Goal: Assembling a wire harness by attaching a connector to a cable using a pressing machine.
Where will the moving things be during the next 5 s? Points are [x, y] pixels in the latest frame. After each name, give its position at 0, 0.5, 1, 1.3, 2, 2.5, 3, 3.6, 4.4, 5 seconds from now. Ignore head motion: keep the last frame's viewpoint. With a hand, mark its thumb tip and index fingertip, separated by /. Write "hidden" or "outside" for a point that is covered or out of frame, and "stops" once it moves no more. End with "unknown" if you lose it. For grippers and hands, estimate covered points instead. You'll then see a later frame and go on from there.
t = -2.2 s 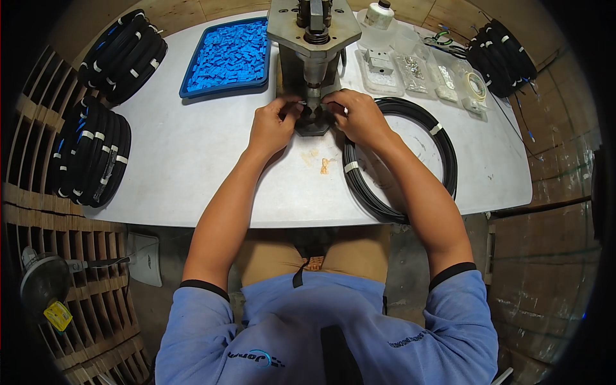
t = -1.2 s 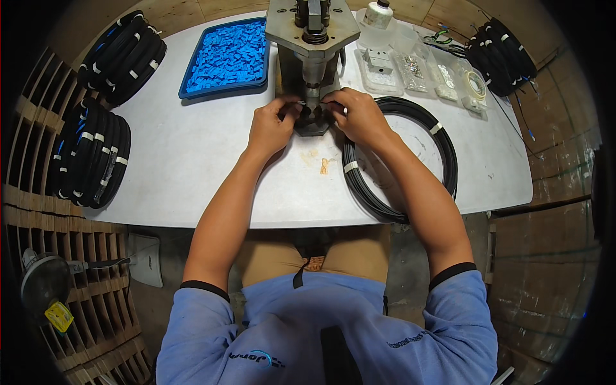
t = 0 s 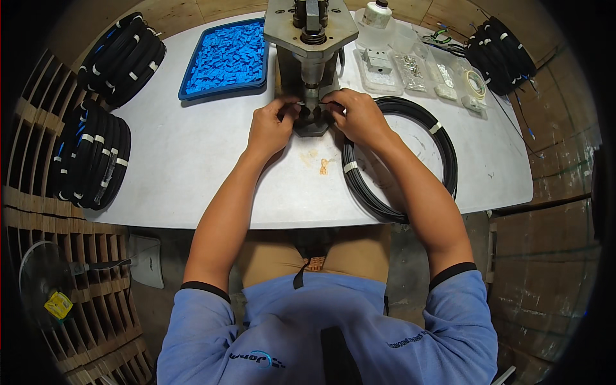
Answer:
black cable end with white and metal connector: [318, 103] [318, 103] [318, 103] [318, 104] [315, 104] [312, 103] [311, 109] [311, 117] stops
left hand: [295, 109]/[297, 102] [295, 108]/[296, 102] [295, 108]/[296, 101] [294, 109]/[296, 101] [294, 109]/[297, 101] [294, 108]/[297, 101] [297, 113]/[297, 109] [299, 121]/[298, 116] stops

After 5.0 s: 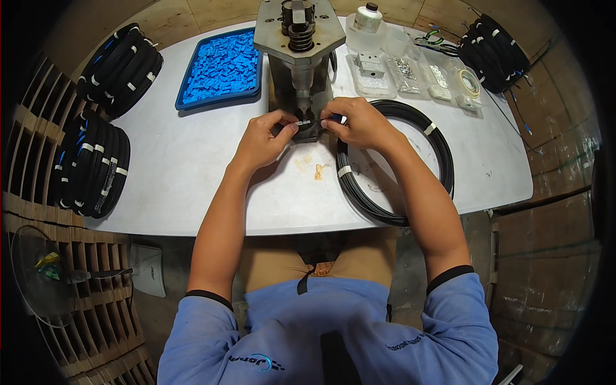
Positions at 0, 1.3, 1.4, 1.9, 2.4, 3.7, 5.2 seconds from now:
black cable end with white and metal connector: [305, 122] [306, 120] [306, 120] [306, 121] [306, 122] [383, 53] [426, 35]
left hand: [295, 128]/[293, 124] [296, 127]/[293, 125] [295, 127]/[293, 126] [294, 124]/[293, 129] [295, 124]/[294, 131] [297, 124]/[290, 125] [413, 102]/[408, 95]
right hand: [326, 125]/[327, 119] [335, 123]/[333, 117] [334, 123]/[332, 117] [328, 123]/[329, 118] [330, 124]/[329, 119] [371, 65]/[370, 63] [420, 51]/[412, 53]

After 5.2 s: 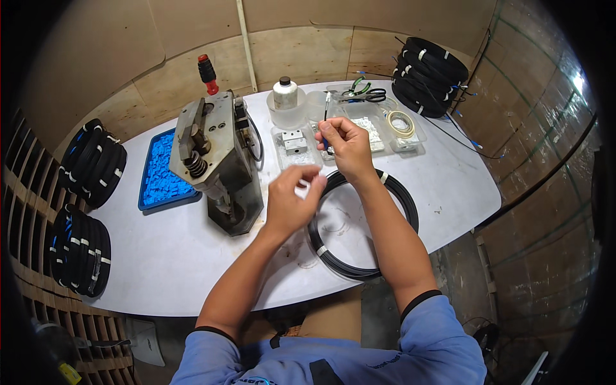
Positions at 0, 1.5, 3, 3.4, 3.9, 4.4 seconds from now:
black cable end with white and metal connector: [327, 102] [302, 118] [308, 118] stops
left hand: [322, 180]/[318, 174] [304, 127]/[305, 128] [311, 135]/[311, 137] stops
right hand: [322, 124]/[317, 127] [308, 152]/[311, 152] [309, 145]/[306, 150] [310, 144]/[306, 149] [308, 146]/[306, 149] [306, 147]/[307, 149]

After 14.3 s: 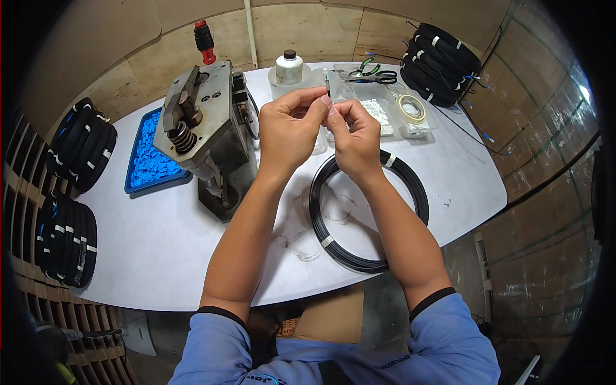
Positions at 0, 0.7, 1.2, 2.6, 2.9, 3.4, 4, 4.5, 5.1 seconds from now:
black cable end with white and metal connector: [327, 84] [318, 85] [318, 84] [316, 86] [318, 87] [320, 85] [324, 86] [355, 77] [342, 92]
left hand: [325, 99]/[325, 92] [323, 99]/[328, 96] [321, 99]/[322, 100] [325, 103]/[323, 108] [325, 103]/[323, 107] [321, 100]/[325, 104] [324, 101]/[328, 105] [333, 101]/[324, 102] [128, 121]/[129, 118]
right hand: [327, 111]/[326, 116] [326, 109]/[320, 118] [321, 111]/[320, 112] [321, 111]/[312, 122] [322, 112]/[311, 122] [319, 115]/[315, 117] [325, 113]/[318, 119] [351, 104]/[344, 107] [338, 112]/[336, 117]

